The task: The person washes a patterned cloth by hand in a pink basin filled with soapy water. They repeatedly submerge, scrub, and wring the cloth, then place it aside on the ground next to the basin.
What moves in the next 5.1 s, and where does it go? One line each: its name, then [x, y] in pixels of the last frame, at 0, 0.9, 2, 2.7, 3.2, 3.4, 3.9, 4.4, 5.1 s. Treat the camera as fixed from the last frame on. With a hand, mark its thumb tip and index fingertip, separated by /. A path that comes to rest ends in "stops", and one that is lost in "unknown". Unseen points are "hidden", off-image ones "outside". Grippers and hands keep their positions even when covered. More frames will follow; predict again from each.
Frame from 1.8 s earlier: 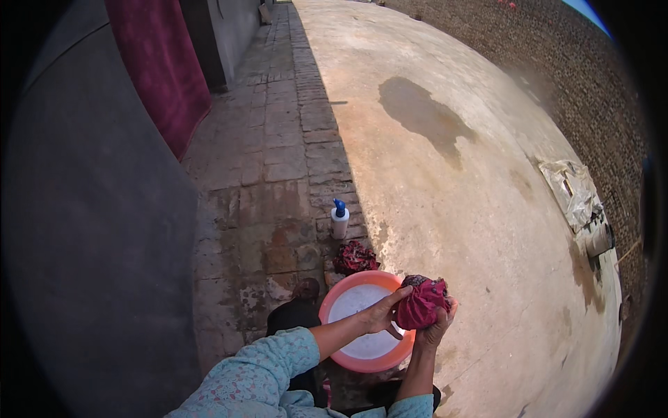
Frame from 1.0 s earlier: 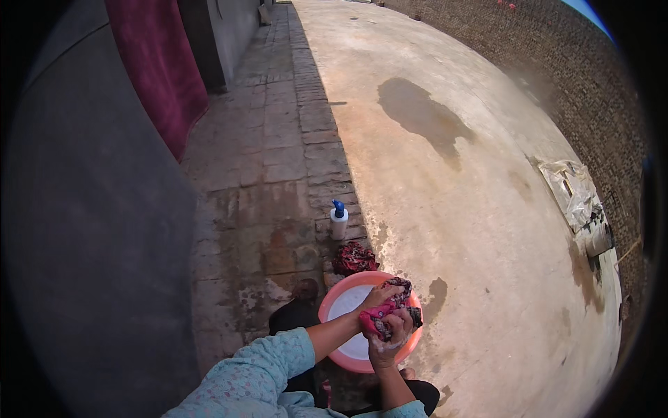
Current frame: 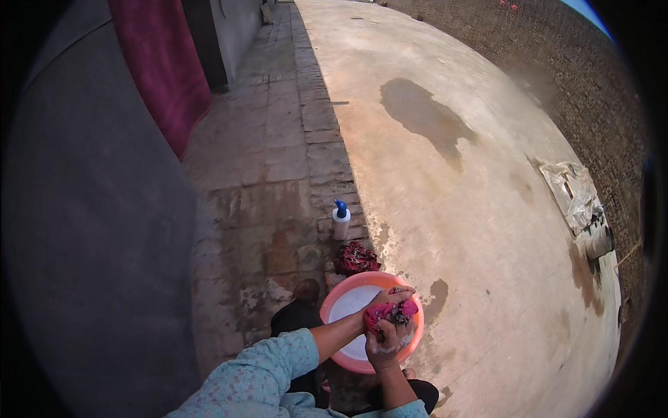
pink and black patterned cloth: [390, 313] [409, 310] [391, 307] [397, 307] [389, 312] [413, 313] [402, 316] [402, 323] [386, 309]
left hand: [401, 289]/[409, 295] [408, 291]/[419, 305] [397, 288]/[400, 293] [402, 280]/[410, 284] [405, 281]/[407, 296] [411, 305]/[416, 301] [402, 302]/[405, 298] [400, 302]/[403, 304] [395, 290]/[396, 296]
right hand: [383, 325]/[388, 322] [412, 311]/[423, 306] [393, 319]/[396, 308] [423, 307]/[425, 303] [381, 334]/[393, 335] [424, 312]/[434, 304] [410, 300]/[417, 300] [413, 298]/[413, 300] [380, 315]/[392, 311]

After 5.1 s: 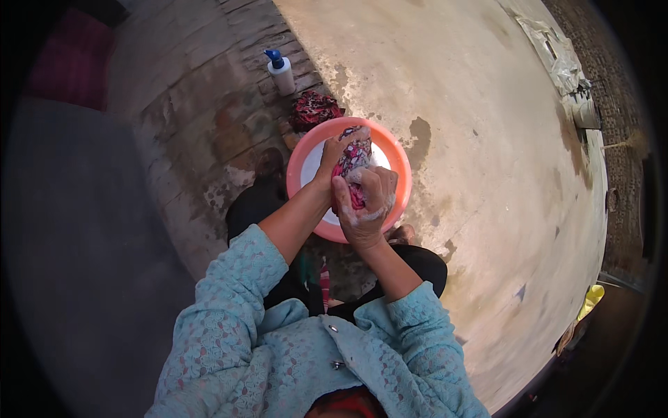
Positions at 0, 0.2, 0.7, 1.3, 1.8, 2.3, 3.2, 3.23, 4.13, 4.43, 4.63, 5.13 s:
pink and black patterned cloth: [355, 164] [376, 182] [368, 154] [375, 154] [353, 158] [365, 185] [344, 192] [343, 192] [398, 171] [389, 161] [396, 163] [394, 181]
left hand: [363, 136]/[365, 143] [376, 150]/[386, 157] [360, 123]/[376, 123] [358, 115]/[381, 127] [356, 128]/[364, 127] [358, 158]/[357, 156] [320, 126]/[323, 121] [322, 127]/[324, 121] [385, 167]/[387, 156] [387, 170]/[387, 158] [396, 161]/[390, 159] [396, 159]/[388, 162]
right hand: [348, 174]/[363, 166] [393, 140]/[390, 140] [390, 149]/[400, 132] [393, 172]/[399, 161] [358, 175]/[360, 152] [380, 170]/[382, 168] [348, 197]/[349, 192] [348, 194]/[350, 191] [408, 169]/[409, 158] [402, 164]/[406, 154] [405, 168]/[409, 158] [400, 190]/[404, 166]

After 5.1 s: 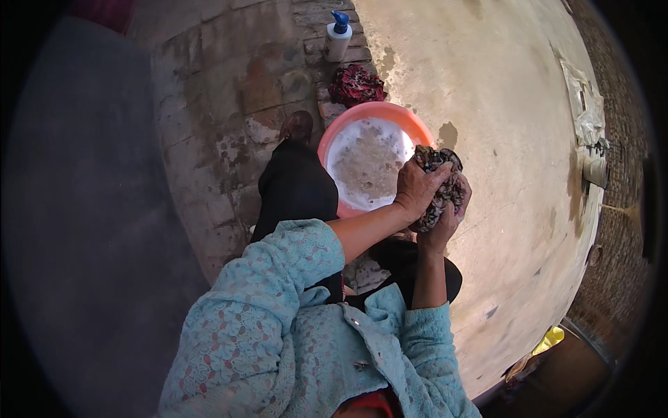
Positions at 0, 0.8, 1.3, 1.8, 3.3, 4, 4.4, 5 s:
pink and black patterned cloth: [439, 186] [445, 191] [457, 171] [441, 169] [443, 172] [441, 167] [431, 162] [440, 179]
left hand: [449, 166]/[436, 165] [459, 166]/[455, 176] [445, 130]/[443, 142] [432, 144]/[436, 146] [448, 126]/[452, 133] [445, 143]/[447, 145] [437, 149]/[441, 145] [446, 156]/[447, 157]
right hand: [444, 197]/[454, 176] [469, 166]/[461, 167] [501, 174]/[496, 169] [423, 179]/[433, 175] [476, 174]/[461, 151] [426, 190]/[435, 183] [412, 174]/[437, 166] [453, 159]/[461, 160]

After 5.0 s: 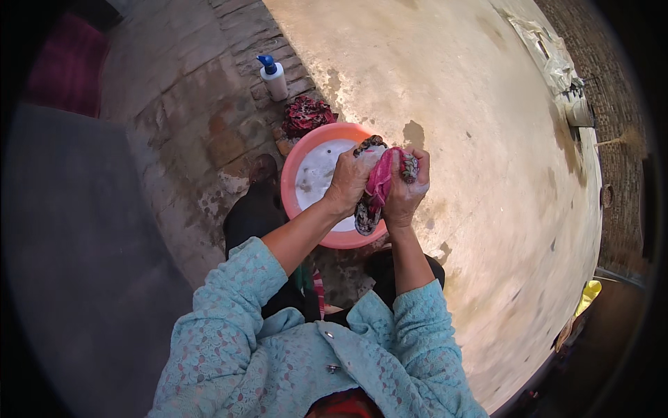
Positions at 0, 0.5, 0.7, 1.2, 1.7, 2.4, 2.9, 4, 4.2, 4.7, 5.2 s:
pink and black patterned cloth: [381, 182] [388, 173] [397, 172] [379, 158] [373, 160] [400, 160] [388, 165] [385, 188] [386, 176] [375, 176] [383, 183]
left hand: [378, 157]/[383, 158] [380, 154]/[386, 128] [358, 126]/[390, 136] [372, 138]/[382, 145] [371, 153]/[377, 158] [346, 112]/[380, 120] [363, 125]/[398, 144] [385, 162]/[395, 160] [380, 146]/[399, 151] [378, 149]/[391, 146] [370, 143]/[388, 146]
right hand: [388, 158]/[397, 156] [425, 162]/[408, 145] [439, 170]/[436, 142] [361, 184]/[364, 179] [364, 176]/[375, 170] [444, 164]/[433, 137] [408, 176]/[419, 154] [406, 180]/[399, 159] [416, 175]/[418, 156] [366, 207]/[377, 182] [406, 190]/[402, 167]

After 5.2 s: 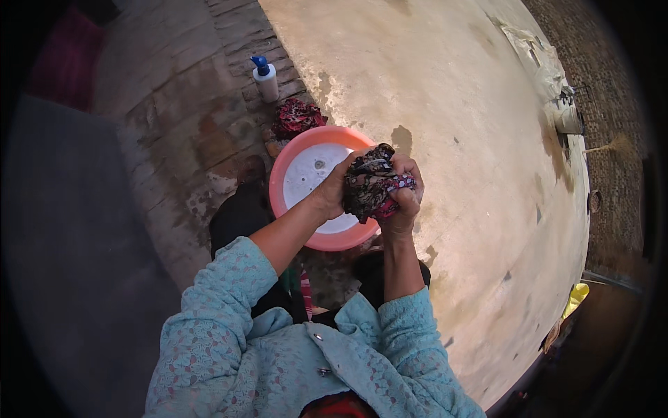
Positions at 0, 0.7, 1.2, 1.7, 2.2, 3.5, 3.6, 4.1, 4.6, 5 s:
pink and black patterned cloth: [373, 185] [377, 185] [393, 196] [391, 194] [344, 185] [337, 203] [345, 203] [353, 194] [367, 180] [361, 186]
left hand: [361, 146]/[379, 149] [374, 163]/[378, 162] [391, 168]/[382, 166] [397, 172]/[382, 161] [347, 158]/[346, 146] [338, 146]/[337, 142] [341, 148]/[336, 145] [352, 171]/[368, 177] [360, 176]/[366, 174] [359, 155]/[368, 168]
right hand: [396, 192]/[392, 170] [360, 185]/[380, 179] [406, 166]/[407, 177] [413, 162]/[400, 163] [372, 177]/[380, 172] [341, 208]/[333, 203] [352, 205]/[348, 201] [377, 191]/[378, 173] [353, 182]/[366, 173] [360, 190]/[371, 191]

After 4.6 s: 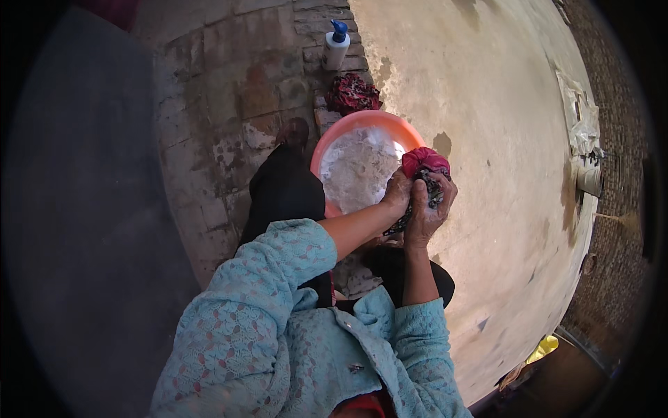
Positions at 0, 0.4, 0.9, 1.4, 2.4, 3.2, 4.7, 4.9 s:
pink and black patterned cloth: [423, 180] [419, 184] [421, 174] [432, 179] [430, 178] [407, 174] [435, 168] [428, 177]
left hand: [414, 172]/[418, 173] [425, 154]/[428, 168] [415, 156]/[420, 155] [432, 141]/[436, 147] [428, 163]/[433, 166] [414, 139]/[421, 156] [438, 150]/[442, 141] [440, 163]/[445, 146]
right hand: [418, 179]/[429, 173] [420, 189]/[430, 192] [393, 182]/[415, 175] [472, 168]/[460, 161] [458, 160]/[454, 155] [402, 171]/[424, 169] [463, 157]/[442, 144] [451, 161]/[434, 149]

